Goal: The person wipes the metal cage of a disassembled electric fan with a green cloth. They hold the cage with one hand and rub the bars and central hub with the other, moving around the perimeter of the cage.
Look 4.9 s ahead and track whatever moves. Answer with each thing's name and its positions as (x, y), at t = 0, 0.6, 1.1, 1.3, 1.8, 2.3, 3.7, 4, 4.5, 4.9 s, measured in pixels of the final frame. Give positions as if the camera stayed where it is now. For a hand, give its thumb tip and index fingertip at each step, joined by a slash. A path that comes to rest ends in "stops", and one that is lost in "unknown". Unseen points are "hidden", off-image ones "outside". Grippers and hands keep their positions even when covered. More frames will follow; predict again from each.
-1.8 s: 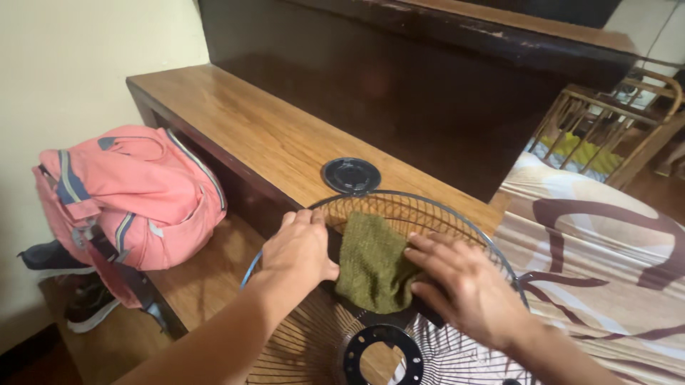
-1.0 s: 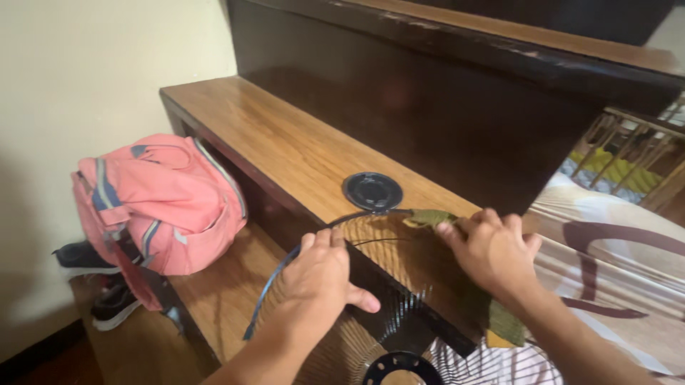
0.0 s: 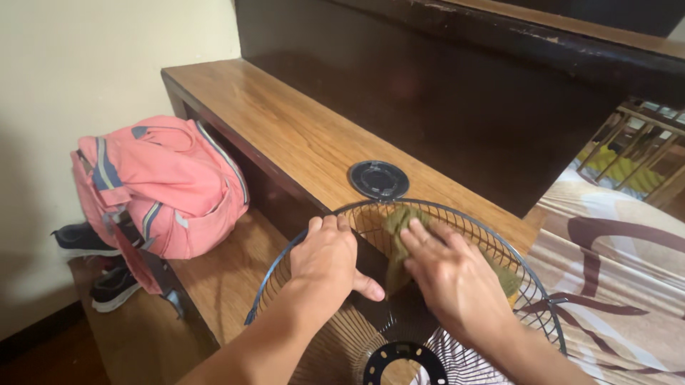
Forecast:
black wire fan cage: (405, 342) (392, 347) (395, 349) (394, 351) (394, 345) (396, 342) (396, 350) (388, 367) stops
green cloth: (428, 251) (428, 295) (419, 363) (427, 362) (396, 334) (408, 306) (402, 271) (394, 272) (396, 254) (399, 260)
left hand: (378, 300)/(336, 223) (367, 303)/(337, 221) (366, 304)/(336, 224) (365, 305)/(336, 223) (363, 302)/(334, 221) (358, 289)/(337, 220) (347, 284)/(354, 212) (349, 279)/(350, 225) (362, 302)/(345, 231) (365, 303)/(344, 227)
right hand: (414, 267)/(410, 231) (422, 315)/(403, 283) outside/(380, 368) outside/(390, 363) (400, 367)/(393, 318) (407, 332)/(401, 289) (406, 287)/(401, 247) (407, 289)/(402, 247) (410, 265)/(416, 230) (419, 286)/(418, 253)

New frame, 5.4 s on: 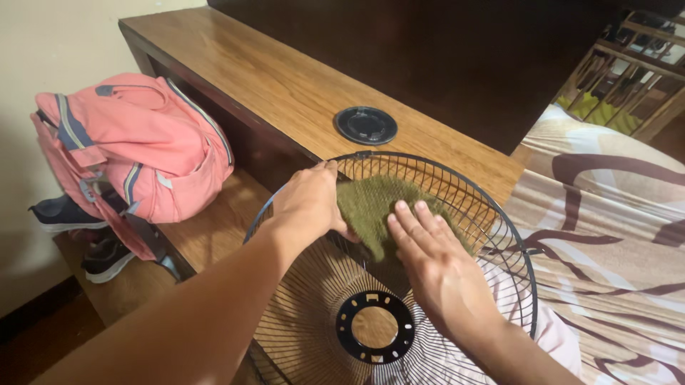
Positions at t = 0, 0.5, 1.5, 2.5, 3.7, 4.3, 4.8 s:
black wire fan cage: (380, 295) (382, 293) (384, 296) (382, 296) (389, 292) (376, 286) (406, 266)
green cloth: (385, 217) (387, 229) (371, 273) (454, 189) (426, 183) (375, 170) (344, 139)
left hand: (352, 243)/(329, 164) (347, 234)/(332, 174) (353, 237)/(328, 161) (356, 249)/(327, 172) (378, 147)/(366, 166) (321, 151)/(312, 179) (289, 147)/(290, 174)
right hand: (409, 244)/(395, 212) (410, 267)/(389, 233) (422, 303)/(387, 279) (482, 197)/(485, 187) (453, 191)/(453, 173) (408, 172)/(410, 151) (372, 134)/(372, 118)

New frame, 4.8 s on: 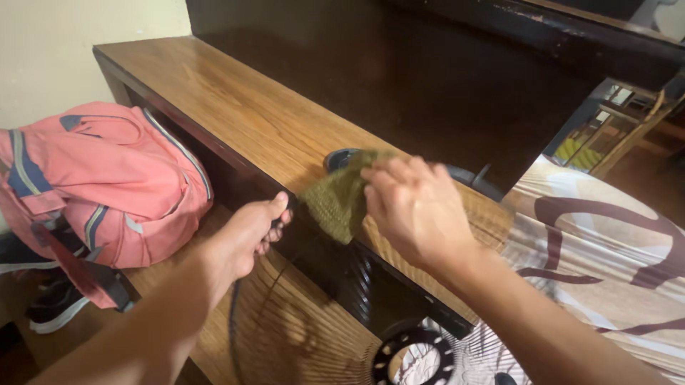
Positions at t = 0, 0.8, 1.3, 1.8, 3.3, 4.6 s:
black wire fan cage: (407, 326) (387, 340) (392, 344) (396, 351) (394, 356) (395, 350)
green cloth: (345, 196) (380, 217) (378, 217) (393, 219) (392, 314) (414, 269)
left hand: (283, 196)/(283, 223) (302, 205)/(298, 208) (369, 298)/(340, 209) (372, 298)/(330, 214) (335, 282)/(331, 212) (362, 290)/(332, 213)
right hand: (374, 192)/(372, 175) (414, 230)/(411, 208) (411, 224)/(405, 198) (424, 217)/(425, 210) (431, 367)/(399, 337) (454, 272)/(432, 243)

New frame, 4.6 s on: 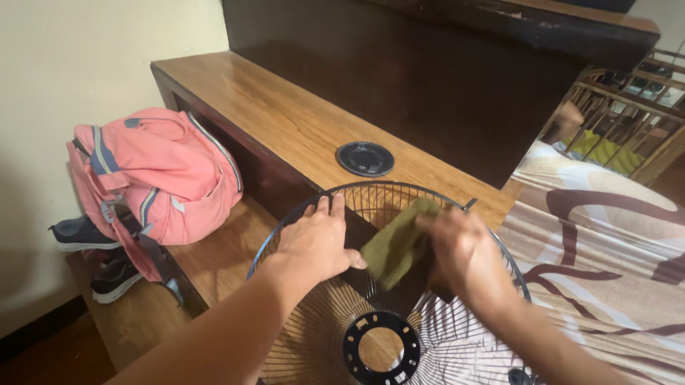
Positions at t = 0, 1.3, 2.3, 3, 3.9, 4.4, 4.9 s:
green cloth: (405, 244) (389, 289) (391, 289) (389, 311) (415, 296) (416, 300) (399, 271)
left hand: (356, 261)/(333, 193) (356, 265)/(329, 193) (362, 264)/(333, 193) (361, 266)/(333, 194) (365, 256)/(335, 198) (390, 176)/(372, 193) (339, 170)/(328, 195)
right hand: (442, 246)/(422, 220) (404, 296)/(384, 267) (409, 287)/(395, 269) (404, 335)/(388, 298) (446, 294)/(431, 276) (452, 303)/(432, 283) (426, 260)/(408, 246)

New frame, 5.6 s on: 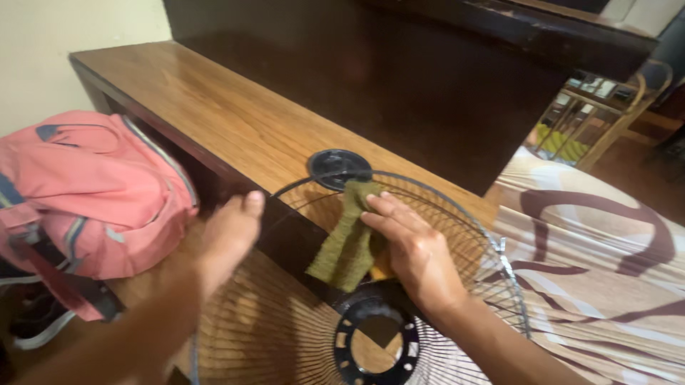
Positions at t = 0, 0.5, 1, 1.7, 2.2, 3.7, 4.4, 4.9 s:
green cloth: (351, 237) (357, 230) (384, 184) (387, 173) (316, 167) (368, 184) (376, 249) (369, 236)
left hand: (257, 189)/(254, 202) (332, 269)/(287, 187) (331, 277)/(284, 193) (328, 282)/(279, 199) (329, 278)/(278, 198) (333, 276)/(279, 199) (325, 280)/(281, 201) (328, 279)/(280, 201)
right hand: (391, 230)/(366, 215) (399, 208)/(372, 203) (400, 164)/(401, 166) (318, 175)/(325, 174) (329, 176)/(324, 168) (385, 168)/(376, 162) (407, 228)/(370, 215) (400, 253)/(370, 234)

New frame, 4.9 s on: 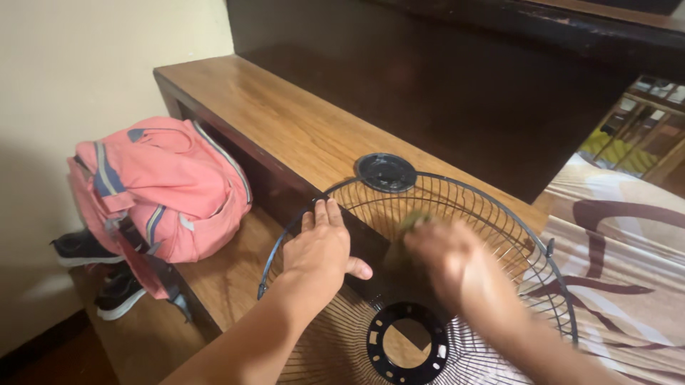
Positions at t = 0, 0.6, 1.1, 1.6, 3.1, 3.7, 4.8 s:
green cloth: (410, 237) (415, 200) (408, 235) (403, 233) (505, 233) (425, 169) (408, 199)
left hand: (367, 276)/(326, 199) (365, 278)/(323, 198) (365, 277)/(324, 199) (365, 275)/(324, 195) (362, 282)/(346, 188) stops
right hand: (439, 256)/(411, 235) (430, 205)/(418, 188) (432, 238)/(407, 219) (426, 249)/(406, 221) (511, 211)/(518, 200) (414, 171)/(417, 167) (423, 207)/(407, 192)

